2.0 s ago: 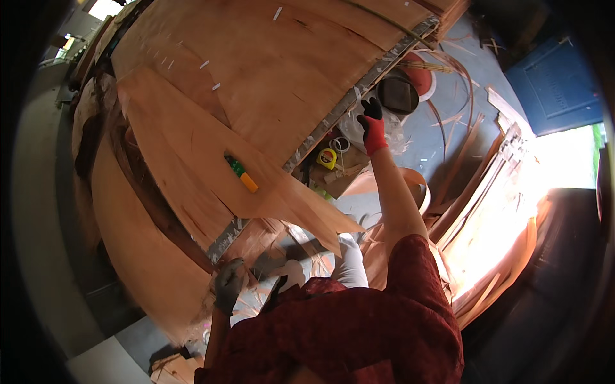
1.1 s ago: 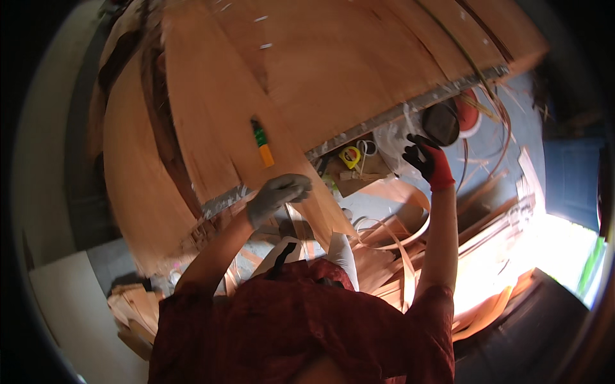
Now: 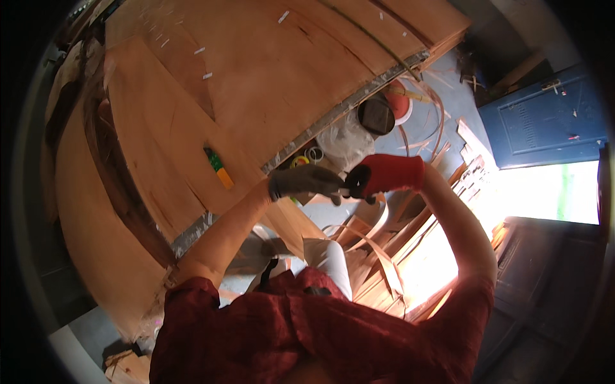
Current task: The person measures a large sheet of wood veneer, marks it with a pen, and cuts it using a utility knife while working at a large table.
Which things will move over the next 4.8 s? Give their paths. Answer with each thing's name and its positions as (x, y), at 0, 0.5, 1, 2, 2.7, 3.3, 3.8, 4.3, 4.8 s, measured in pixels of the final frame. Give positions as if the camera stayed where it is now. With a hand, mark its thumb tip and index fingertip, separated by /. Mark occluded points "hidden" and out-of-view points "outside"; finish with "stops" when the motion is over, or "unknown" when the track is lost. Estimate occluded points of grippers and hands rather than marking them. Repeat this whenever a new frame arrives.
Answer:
long thin wood veneer strip: (159, 106) (159, 106) (159, 106) (159, 106) (159, 106) (159, 106) (159, 106) (159, 106) (157, 82)
short white paper tape strip: (343, 184) (377, 143) (375, 121) (264, 202) (189, 255) (136, 213) (103, 154) (107, 154) (98, 165)
left hand: (335, 192)/(341, 194) (359, 153)/(362, 154) (363, 133)/(364, 136) (257, 220)/(263, 221) (189, 273)/(192, 249) (150, 225)/(158, 221) (113, 157)/(118, 159) (115, 158)/(120, 159) (107, 174)/(111, 174)
right hand: (354, 196)/(356, 196) (394, 142)/(396, 142) (381, 141)/(377, 131) (279, 202)/(268, 187) (205, 269)/(198, 262) (175, 197)/(170, 179) (169, 159)/(172, 143) (151, 120)/(160, 100) (149, 97)/(159, 85)

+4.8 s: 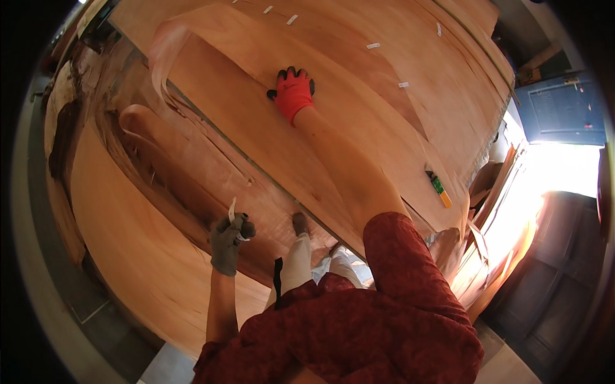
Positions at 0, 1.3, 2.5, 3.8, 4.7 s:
long thin wood veneer strip: (303, 72) (254, 44) (417, 19) (502, 121) (502, 121)
short white paper tape strip: (234, 213) (233, 225) (254, 220) (340, 197) (342, 155)
left hand: (238, 219)/(245, 217) (236, 228)/(242, 223) (256, 230)/(262, 230) (352, 189)/(352, 192) (355, 146)/(355, 150)
right hand: (274, 93)/(287, 76) (259, 88)/(262, 64) outside (388, 184)/(395, 157) (384, 151)/(396, 123)

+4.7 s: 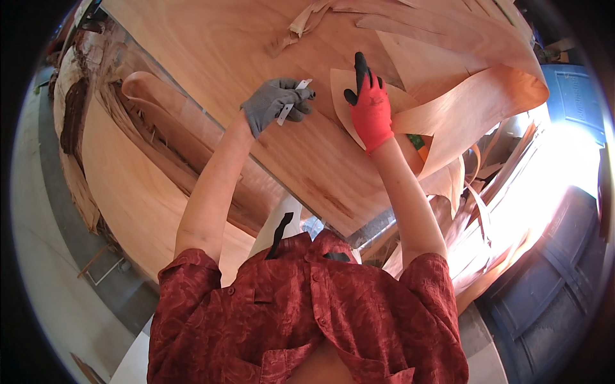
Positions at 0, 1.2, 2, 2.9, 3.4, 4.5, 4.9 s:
short white paper tape strip: (293, 101) (320, 93) (284, 132) (332, 141) (330, 140) (404, 88) hidden
left hand: (306, 90)/(310, 95) (327, 90)/(330, 97) (287, 133)/(292, 130) (340, 129)/(346, 134) (321, 143)/(325, 145) (399, 97)/(398, 97) (400, 87)/(396, 94)
right hand: (350, 96)/(361, 65) (349, 96)/(330, 83) (358, 100)/(355, 72) (352, 145)/(351, 114) (348, 148)/(337, 135) (419, 98)/(413, 75) (407, 110)/(408, 85)

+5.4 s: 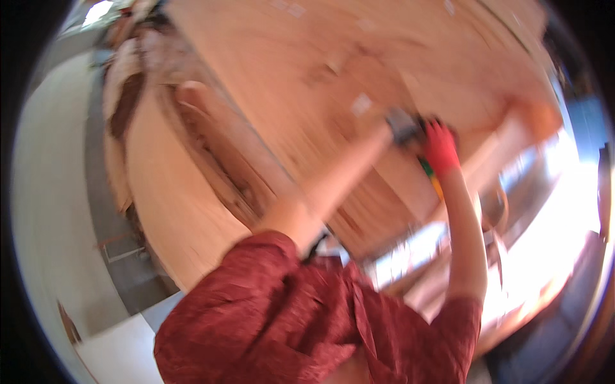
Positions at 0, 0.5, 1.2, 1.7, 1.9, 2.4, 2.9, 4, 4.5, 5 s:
long thin wood veneer strip: (533, 115) (533, 115) (533, 115) (533, 115) (531, 108) (539, 127) (529, 139) (560, 235) (465, 340) (403, 345)
left hand: (407, 125)/(407, 128) (352, 119)/(354, 122) (305, 169)/(306, 169) (310, 183)/(315, 179) (285, 171)/(291, 169) (288, 190)/(291, 183) (441, 163)/(444, 135) (433, 155)/(435, 126) (430, 138)/(430, 108) (421, 131)/(414, 102)
right hand: (422, 142)/(424, 121) (420, 129)/(417, 114) (477, 128)/(476, 103) (458, 159)/(443, 131) (464, 153)/(456, 143) (492, 182)/(483, 169) (525, 195)/(523, 179) (545, 350)/(548, 348) outside outside

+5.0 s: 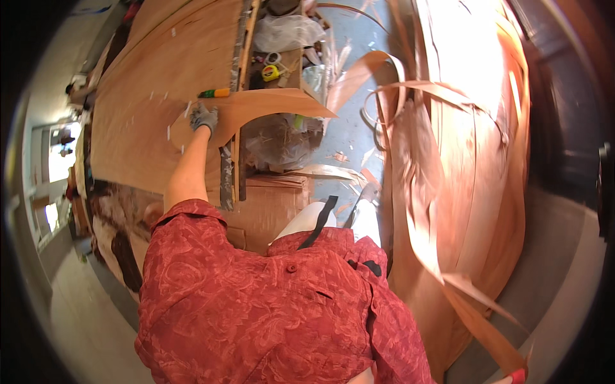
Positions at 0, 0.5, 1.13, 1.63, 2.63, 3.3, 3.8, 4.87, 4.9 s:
left hand: (214, 107)/(198, 101) (201, 145)/(192, 136) (192, 175)/(183, 168) (214, 189)/(204, 185) (219, 218)/(210, 212) (220, 100)/(206, 106) (225, 94)/(213, 107) (273, 47)/(275, 46) (275, 43)/(277, 42)
right hand: (522, 370)/(520, 372) (554, 257)/(555, 258) (350, 83)/(343, 76) (327, 37)/(326, 38) (239, 86)/(232, 81) (313, 59)/(307, 59) (303, 66)/(294, 65) (303, 33)/(300, 41) (298, 35)/(295, 44)

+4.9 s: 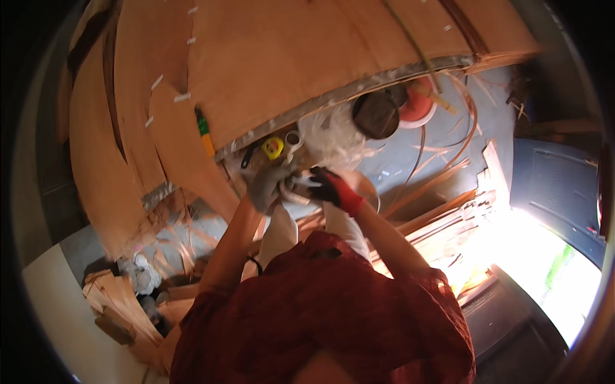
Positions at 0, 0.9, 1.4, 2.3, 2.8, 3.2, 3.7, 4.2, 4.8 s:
long white paper tape strip: (300, 178) (281, 206) (204, 201) (277, 188) (266, 192) (255, 177) (228, 168) (288, 153) (290, 193)
left hand: (293, 166)/(298, 162) (287, 229)/(304, 216) (134, 275)/(136, 271) (276, 210)/(277, 192) (233, 212)/(237, 217) (225, 200)/(232, 203) (219, 192)/(226, 190) (273, 196)/(279, 183) (302, 157)/(306, 161)
right hand: (322, 173)/(312, 168) (284, 183)/(261, 178) (315, 193)/(304, 183) (291, 192)/(289, 180) (311, 178)/(298, 166) (312, 146)/(296, 135) (287, 188)/(272, 160) (283, 184)/(274, 166) (343, 186)/(333, 184)

